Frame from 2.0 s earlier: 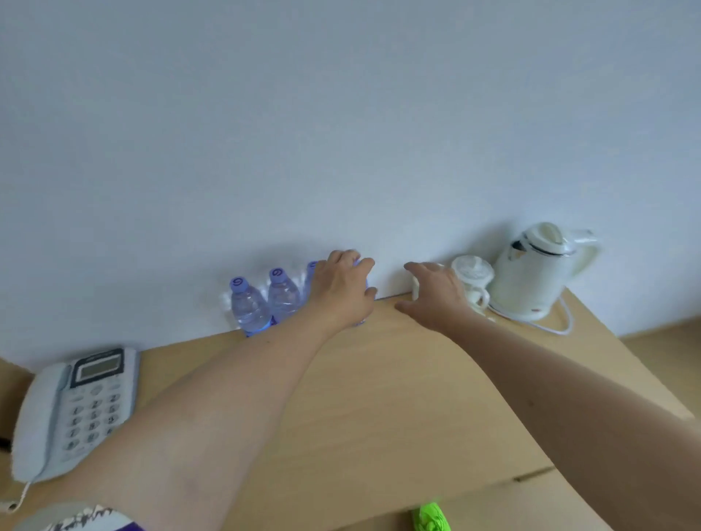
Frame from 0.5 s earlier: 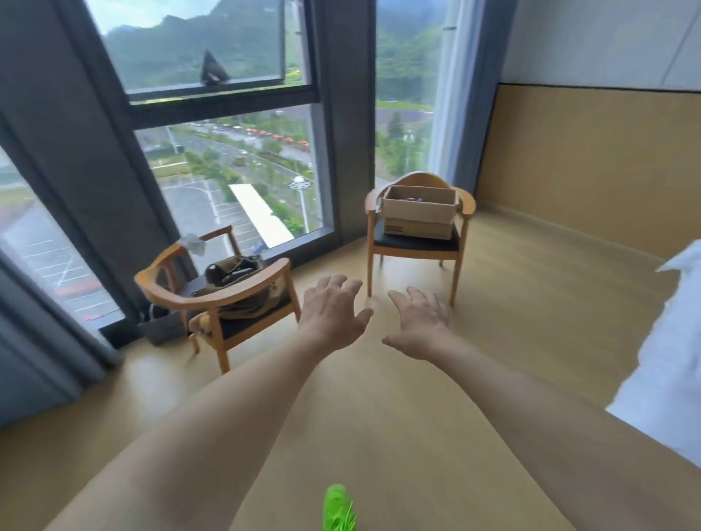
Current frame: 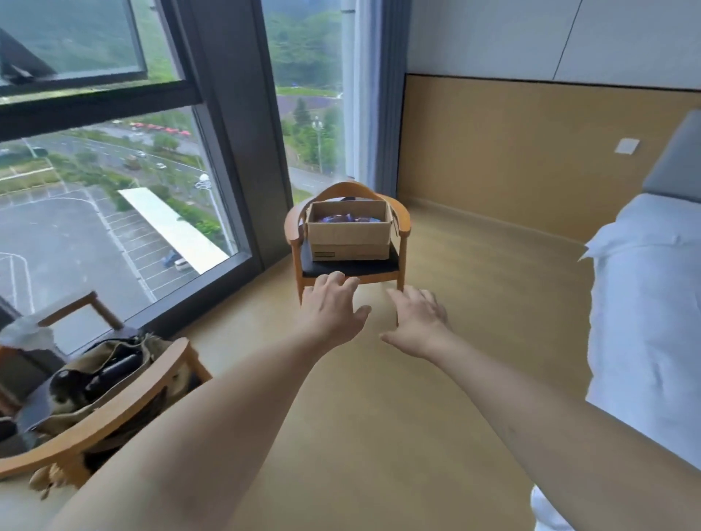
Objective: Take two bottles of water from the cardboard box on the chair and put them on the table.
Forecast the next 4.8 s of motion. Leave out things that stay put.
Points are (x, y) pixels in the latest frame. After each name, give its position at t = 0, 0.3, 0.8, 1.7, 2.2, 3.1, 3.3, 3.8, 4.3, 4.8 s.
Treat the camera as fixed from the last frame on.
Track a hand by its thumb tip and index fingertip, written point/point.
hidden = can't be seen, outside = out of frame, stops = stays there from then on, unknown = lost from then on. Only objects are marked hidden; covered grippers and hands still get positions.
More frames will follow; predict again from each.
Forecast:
clear water bottle with blue cap: hidden hidden hidden hidden (337, 207) (342, 221) (341, 222) (323, 198) (273, 177) (185, 231)
clear water bottle with blue cap: hidden hidden hidden (365, 228) (365, 228) (364, 230) (365, 229) (348, 209) (288, 180) (192, 216)
left hand: (371, 305)/(357, 282) (377, 255)/(368, 240) (379, 202)/(371, 198) (343, 190)/(339, 186) (341, 207)/(338, 204) (337, 222)/(339, 215) (336, 224)/(339, 218) (329, 198)/(321, 194) (278, 174)/(267, 173) (190, 214)/(169, 224)
right hand: (379, 330)/(388, 288) (382, 273)/(390, 244) (387, 215)/(392, 200) (355, 196)/(362, 188) (356, 208)/(362, 207) (367, 227)/(366, 220) (368, 225)/(367, 219) (348, 204)/(346, 199) (287, 181)/(288, 169) (202, 217)/(188, 203)

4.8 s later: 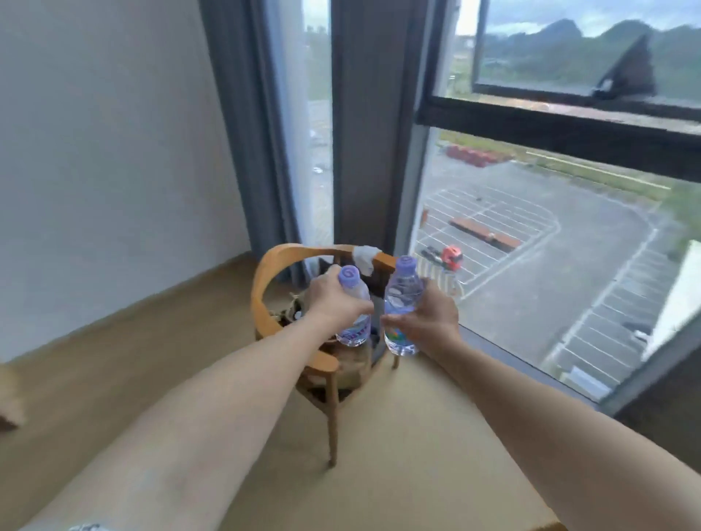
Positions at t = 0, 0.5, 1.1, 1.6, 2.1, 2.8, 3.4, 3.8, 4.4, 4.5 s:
clear water bottle with blue cap: (352, 308) (49, 326) outside outside outside outside outside outside outside outside
clear water bottle with blue cap: (402, 307) (130, 296) outside outside outside outside outside outside outside outside
left hand: (373, 302)/(352, 286) (79, 307)/(46, 310) outside outside outside outside outside outside outside outside
right hand: (378, 318)/(407, 291) (105, 317)/(127, 282) outside outside outside outside outside outside outside outside

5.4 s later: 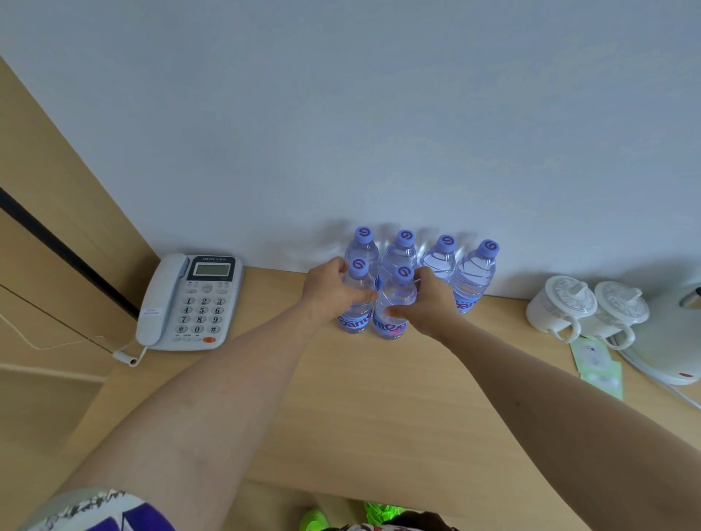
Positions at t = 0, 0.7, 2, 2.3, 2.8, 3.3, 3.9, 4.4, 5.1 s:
left hand: (379, 292)/(354, 277) (378, 295)/(356, 278) (381, 277)/(356, 237) (498, 318)/(490, 262) outside unknown
right hand: (386, 309)/(408, 282) (387, 307)/(407, 284) (406, 311)/(442, 266) (506, 356)/(565, 309) outside unknown

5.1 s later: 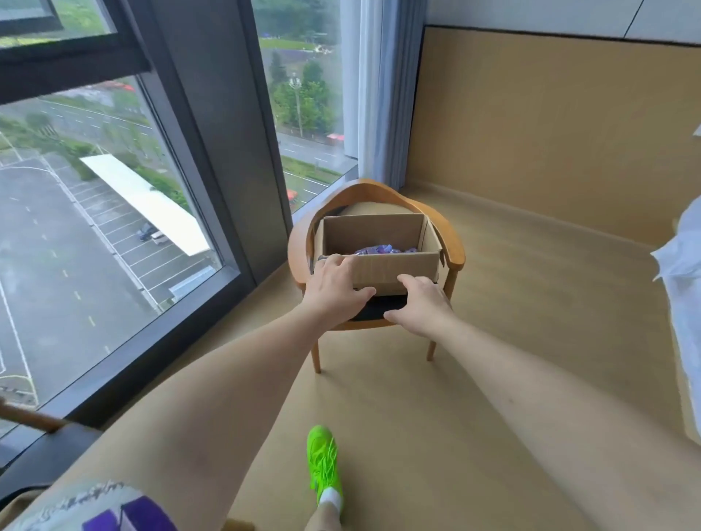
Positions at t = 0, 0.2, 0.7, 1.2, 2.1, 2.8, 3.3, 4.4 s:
clear water bottle with blue cap: hidden hidden (376, 255) (376, 255) (375, 248) (384, 230) (385, 213) (675, 298)
clear water bottle with blue cap: hidden hidden hidden (394, 239) (400, 261) (403, 256) (410, 227) outside
left hand: (373, 284)/(358, 256) (368, 247)/(354, 224) (363, 215)/(354, 202) (373, 233)/(363, 232) (376, 254)/(364, 248) (394, 232)/(381, 225) (390, 213)/(384, 210) (678, 302)/outside
right hand: (386, 310)/(401, 274) (377, 270)/(393, 244) (378, 232)/(392, 221) (387, 241)/(397, 237) (399, 263)/(399, 257) (397, 259)/(406, 254) (397, 231)/(412, 225) (692, 315)/outside

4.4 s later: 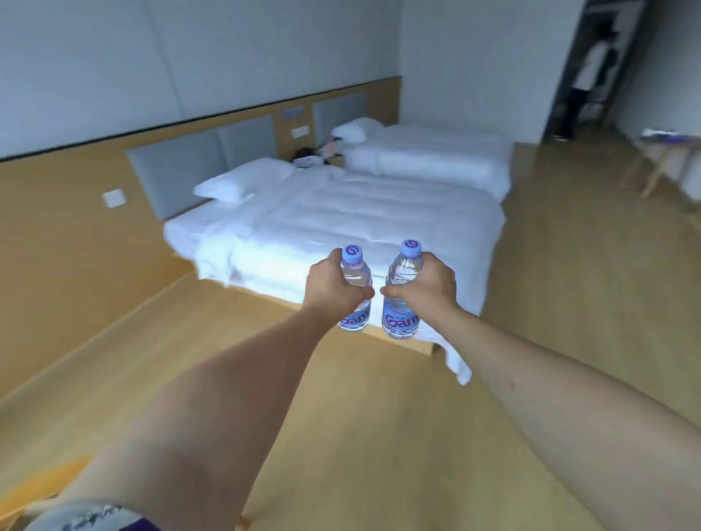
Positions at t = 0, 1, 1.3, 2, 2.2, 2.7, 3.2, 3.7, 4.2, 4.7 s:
clear water bottle with blue cap: (354, 289) outside outside outside outside outside outside outside outside outside
clear water bottle with blue cap: (403, 291) outside outside outside outside outside outside outside outside outside
left hand: (371, 290)/(355, 268) outside outside outside outside outside outside outside outside outside
right hand: (381, 288)/(405, 269) outside outside outside outside outside outside outside outside outside

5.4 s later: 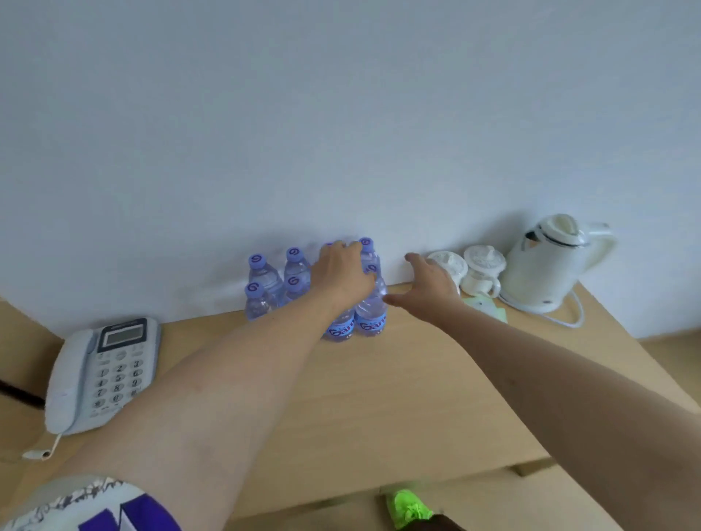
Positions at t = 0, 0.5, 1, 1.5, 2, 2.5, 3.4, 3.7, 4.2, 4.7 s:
left hand: (370, 271)/(356, 254) (665, 377)/(648, 319) unknown
right hand: (385, 296)/(408, 256) (660, 411)/outside unknown

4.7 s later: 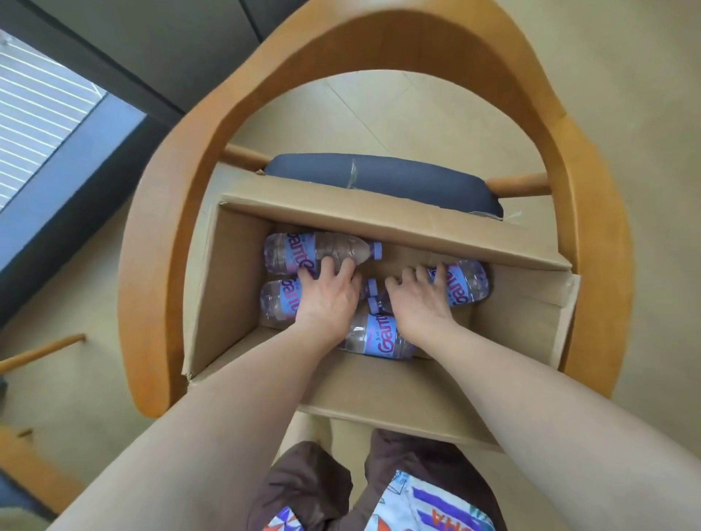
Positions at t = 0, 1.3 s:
clear water bottle with blue cap: (312, 299) outside
clear water bottle with blue cap: (440, 288) (2, 487)
left hand: (336, 308)/(345, 282) outside
right hand: (402, 314)/(393, 284) outside

